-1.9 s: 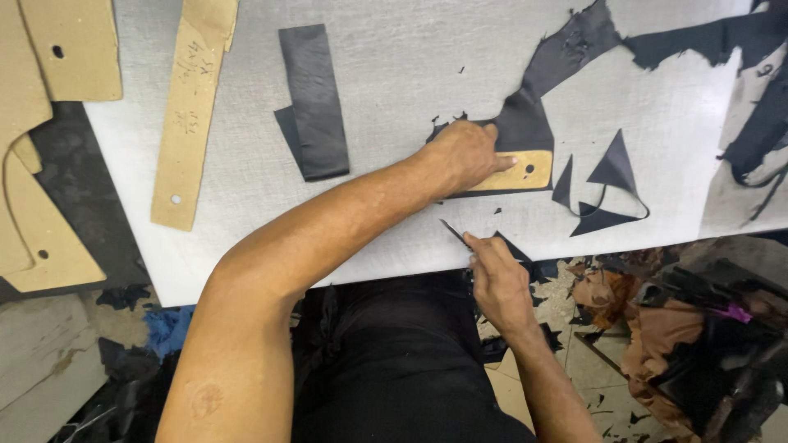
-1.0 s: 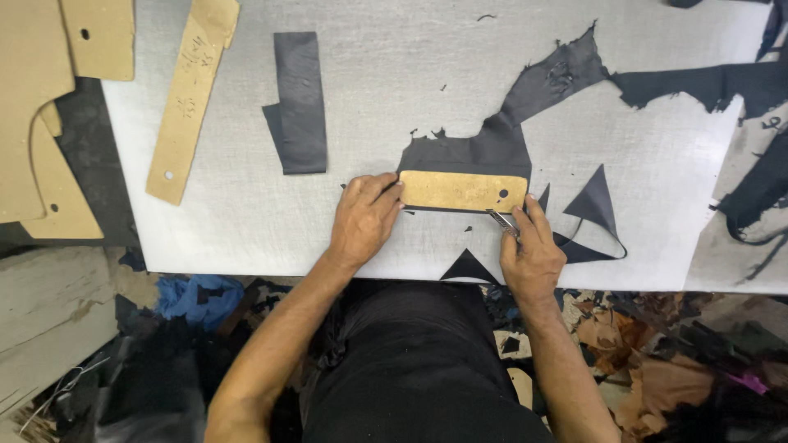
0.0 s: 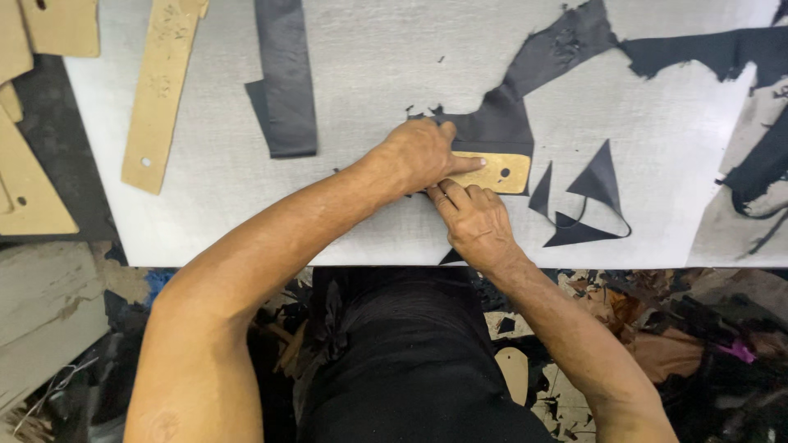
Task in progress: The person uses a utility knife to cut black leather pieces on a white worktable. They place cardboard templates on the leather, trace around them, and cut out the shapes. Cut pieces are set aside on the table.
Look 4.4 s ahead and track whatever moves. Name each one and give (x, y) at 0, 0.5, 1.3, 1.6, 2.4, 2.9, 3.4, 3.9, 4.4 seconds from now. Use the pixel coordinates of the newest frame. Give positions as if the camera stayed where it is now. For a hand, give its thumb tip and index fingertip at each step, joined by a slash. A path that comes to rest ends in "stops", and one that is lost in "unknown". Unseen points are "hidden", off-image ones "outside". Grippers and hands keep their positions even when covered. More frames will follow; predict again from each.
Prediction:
silver utility knife: (519, 191) (543, 188) (563, 136) (578, 121) (590, 45) outside (474, 69) (473, 70) (545, 45)
short cardboard template with a hole: (478, 172) (421, 88) (334, 94) stops
rectangular black leather piece: (486, 143) (486, 143) (530, 113) (529, 108) (522, 96) (547, 7) (563, 11) stops
ragged black leather offcut: (554, 52) (554, 52) (566, 72) (503, 156) (535, 93) (493, 118) (477, 141) (476, 141) (500, 122)
thin black leather trimming: hidden (346, 97) (347, 155) stops
left hand: (426, 173)/(485, 166) (384, 137)/(388, 118) (459, 148)/(466, 142) (461, 145)/(464, 139) (462, 158)/(438, 172) (444, 46)/(438, 28) (454, 71)/(440, 53) (455, 75)/(440, 59) (431, 82)/(421, 67)
right hand: (465, 209)/(442, 184) (549, 185)/(558, 166) (574, 99)/(591, 98) (588, 77)/(602, 74) (612, 36)/(620, 24) (625, 4)/outside (496, 100)/(488, 65) (494, 105)/(488, 73) (583, 80)/(568, 51)

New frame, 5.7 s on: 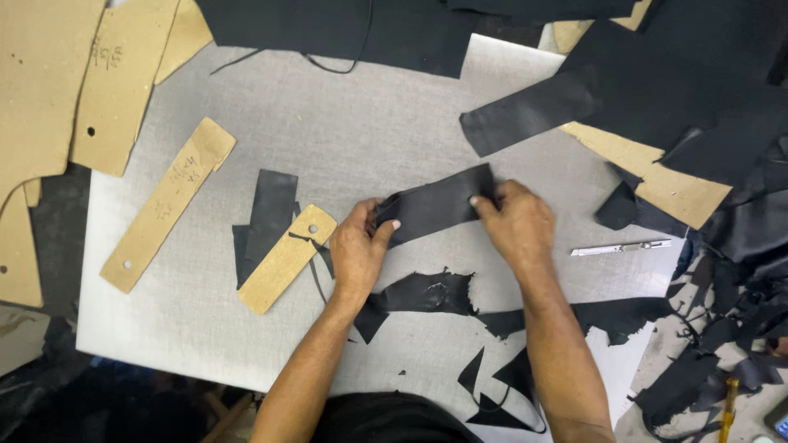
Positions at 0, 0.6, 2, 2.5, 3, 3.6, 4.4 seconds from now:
short cardboard template with a hole: (287, 258) (287, 258) (307, 273) (191, 179) (191, 179) (191, 179) hidden
rectangular black leather piece: (436, 204) outside hidden hidden outside stops
ragged black leather offcut: (425, 293) (425, 293) (404, 399) (343, 409) hidden hidden hidden
long black leather band: (268, 221) (268, 221) (268, 221) (268, 221) (374, 301) (697, 340) (707, 329)
long jagged black leather scrap: (597, 316) (597, 316) (477, 442) outside hidden hidden hidden
linked triangular leather scraps: (501, 388) hidden hidden (446, 431) hidden hidden hidden
thin black leather trimming: (316, 278) (316, 278) (316, 278) (316, 278) (356, 314) (444, 323) (444, 323)
left hand: (394, 224)/(375, 205) outside (299, 313)/(280, 278) (276, 249)/(250, 234) (391, 282)/(397, 263) (594, 265)/(600, 244) (613, 244)/(616, 239)
right hand: (481, 203)/(501, 197) outside (474, 366)/(484, 358) (413, 404)/(418, 396) outside (778, 361)/outside outside

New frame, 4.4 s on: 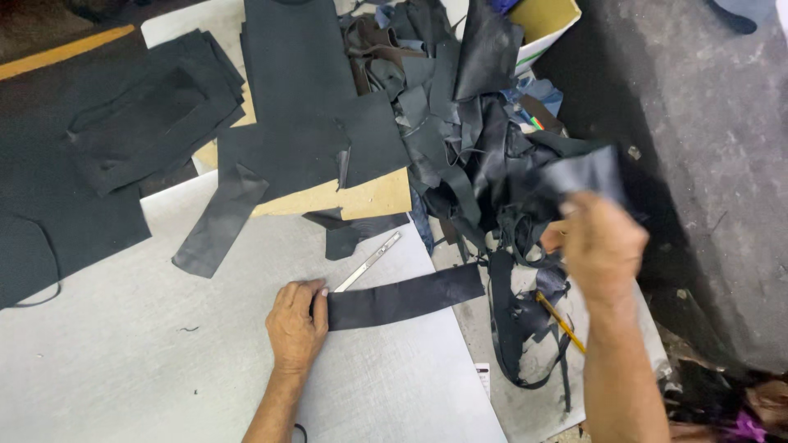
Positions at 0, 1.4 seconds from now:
crumpled glossy black leather scrap: (581, 178) (564, 185)
right hand: (576, 216)/(577, 205) (466, 103)/(478, 99)

